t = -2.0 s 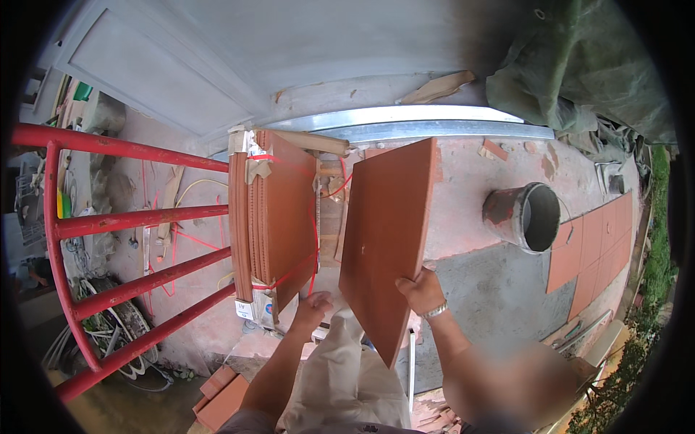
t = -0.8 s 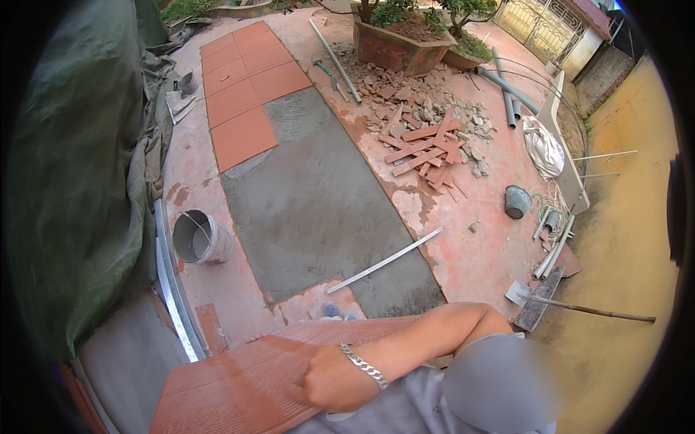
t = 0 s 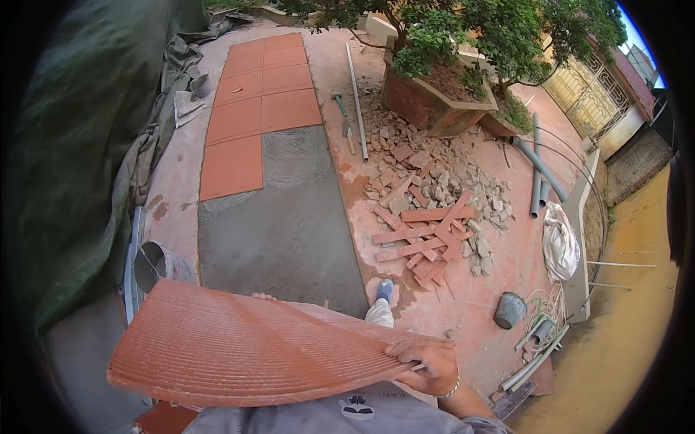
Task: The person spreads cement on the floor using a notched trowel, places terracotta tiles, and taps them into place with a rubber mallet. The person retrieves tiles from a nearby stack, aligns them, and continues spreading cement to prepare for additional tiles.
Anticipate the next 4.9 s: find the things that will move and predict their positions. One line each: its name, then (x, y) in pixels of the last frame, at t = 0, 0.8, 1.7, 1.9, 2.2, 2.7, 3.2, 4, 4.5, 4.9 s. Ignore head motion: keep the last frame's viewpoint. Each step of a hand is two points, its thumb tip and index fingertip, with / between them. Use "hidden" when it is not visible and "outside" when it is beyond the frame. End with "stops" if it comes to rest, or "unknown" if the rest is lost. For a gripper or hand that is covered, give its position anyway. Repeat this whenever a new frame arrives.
terracotta floor tile: (250, 347) (337, 196) (278, 148) (258, 144) (251, 133) (298, 190) (286, 140) (304, 164) (297, 165) (296, 164)
left hand: (247, 309)/(257, 303) (259, 183)/(259, 172) (268, 127)/(262, 112) (270, 104)/(274, 100) (263, 119)/(268, 116) (271, 136)/(273, 129) (297, 166)/(289, 165) (291, 188)/(297, 192) (286, 185)/(291, 188) (286, 185)/(290, 188)
right hand: (386, 378)/(399, 357) (412, 69)/(413, 62) (350, 13)/(344, 8) (338, 63)/(320, 56) (329, 61)/(324, 59) (352, 56)/(330, 51) (321, 54)/(313, 60) (333, 126)/(331, 132) (324, 130)/(323, 135) (323, 130)/(322, 135)

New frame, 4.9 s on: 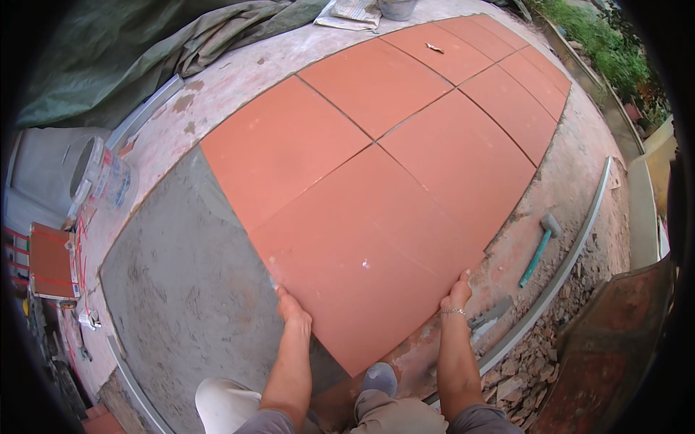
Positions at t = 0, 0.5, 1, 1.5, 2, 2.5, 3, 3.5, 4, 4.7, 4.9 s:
rubber mallet with teal handle: (542, 245) (542, 245) (542, 245) (542, 245) (542, 245) (542, 247) (552, 239) (442, 212) (404, 253) (415, 280) (412, 267)
left hand: (276, 285)/(290, 287) (279, 285)/(293, 287) (292, 288)/(299, 297) (290, 291)/(294, 303) (277, 265)/(270, 271) (337, 290)/(306, 258) (337, 301)/(307, 263) (335, 305)/(310, 263) unknown
right hand: (468, 269)/(457, 269) (469, 266)/(456, 268) (471, 263)/(461, 267) (460, 273)/(455, 281) (461, 276)/(462, 281) (511, 287)/(527, 275) (542, 263)/(551, 262) (467, 262)/(471, 243) (441, 308)/(431, 276) (446, 322)/(441, 293) (443, 318)/(439, 287)

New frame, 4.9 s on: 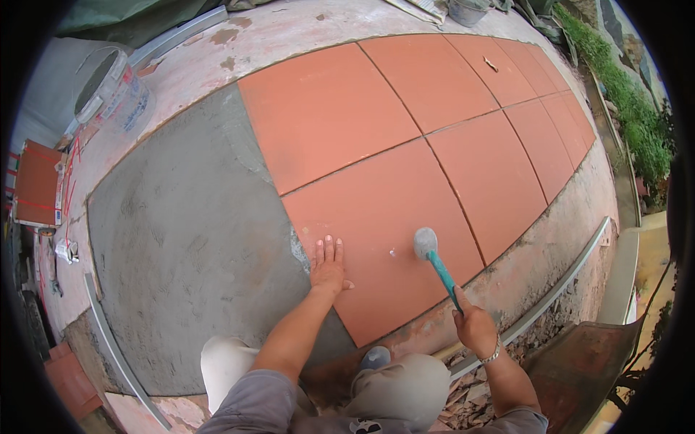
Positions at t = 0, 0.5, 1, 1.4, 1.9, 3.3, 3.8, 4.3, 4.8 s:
rubber mallet with teal handle: (438, 265) (433, 284) (445, 278) (441, 289) (382, 240) (377, 275) (437, 338) (457, 372) (464, 370)
left hand: (351, 287)/(338, 241) (349, 287)/(337, 240) (344, 286)/(334, 239) (331, 261)/(316, 219) (315, 251)/(301, 209) (311, 257)/(296, 212) (344, 268)/(340, 228) (469, 291)/(477, 261) (477, 290)/(488, 271)
right hand: (457, 317)/(460, 289) (448, 333)/(453, 305) (450, 329)/(458, 304) (450, 331)/(458, 309) (390, 281)/(398, 281) (384, 313)/(392, 314) (410, 368)/(409, 370) (417, 395)/(414, 397) (423, 393)/(419, 395)

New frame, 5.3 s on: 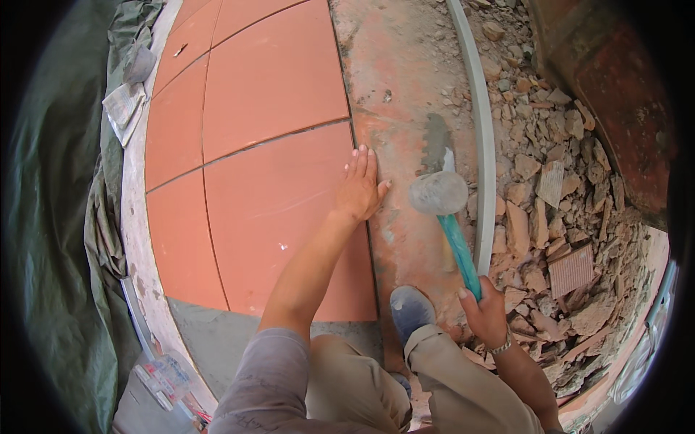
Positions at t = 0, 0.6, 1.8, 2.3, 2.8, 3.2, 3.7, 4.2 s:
rubber mallet with teal handle: (451, 228) (250, 328) (160, 336) (169, 336) (172, 331) (171, 325) (173, 319) (171, 316)
right hand: (462, 291)/(470, 292) (385, 304)/(385, 284) (230, 290)/(239, 280) (227, 288)/(237, 279) (228, 284)/(238, 273) (228, 277)/(237, 266) (233, 272)/(243, 262) (235, 270)/(244, 260)

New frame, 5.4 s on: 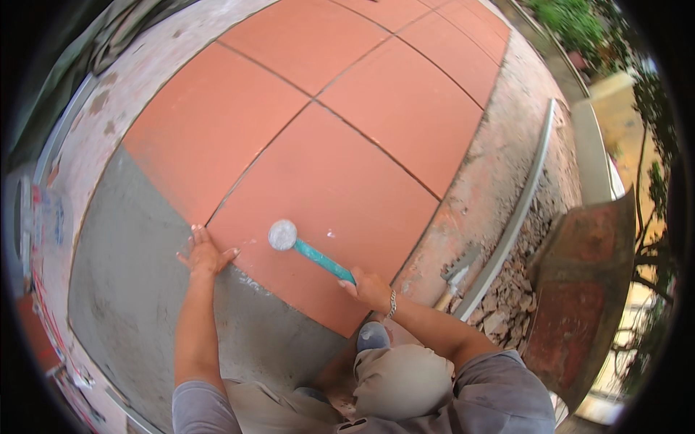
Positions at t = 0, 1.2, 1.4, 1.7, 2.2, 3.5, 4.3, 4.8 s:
rubber mallet with teal handle: (306, 250) (375, 271) stops
long aluminium straightedge: (521, 206) (541, 245) (540, 239) (527, 201) (459, 147) (432, 120) (424, 126) (424, 127)
left hand: (236, 255)/(198, 226) (270, 260)/(254, 230) (317, 257)/(308, 224) (425, 259)/(417, 233) (445, 273)/(442, 265) (328, 243)/(315, 220) (277, 279)/(262, 253) (277, 280)/(262, 255)
right hand: (339, 281)/(351, 275) (488, 311)/(480, 316) (486, 317)/(479, 319) (478, 301)/(464, 299) (455, 272)/(428, 274) (442, 247)/(454, 238) (439, 250)/(450, 244) (440, 250)/(451, 245)

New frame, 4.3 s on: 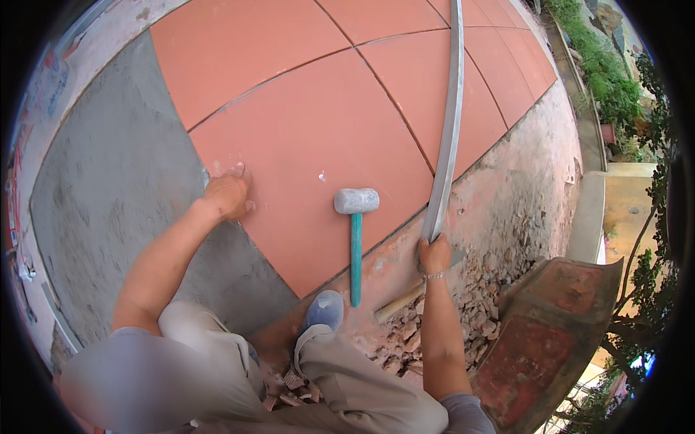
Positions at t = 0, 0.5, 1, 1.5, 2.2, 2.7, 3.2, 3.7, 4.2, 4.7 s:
rubber mallet with teal handle: (356, 231) (356, 231) (356, 231) (356, 231) (380, 205) (349, 220) (339, 234) (338, 239) (333, 240) (327, 246)
long aluminium straightedge: (454, 109) (453, 111) (457, 91) stops
left hand: (249, 206)/(244, 174) (248, 206)/(242, 176) (249, 209)/(244, 173) (250, 209)/(245, 174) (247, 211)/(245, 172) (246, 210)/(245, 171) (244, 209)/(244, 171) (246, 206)/(244, 170) (230, 192)/(220, 162) (227, 192)/(218, 163)
right hand: (424, 241)/(437, 239) (425, 242)/(437, 240) (425, 241)/(438, 240) (383, 252)/(401, 238) (372, 254)/(371, 260) (355, 260)/(356, 263) (349, 271)/(354, 274) (351, 275)/(356, 277) (346, 276)/(353, 280) (339, 281)/(350, 284)

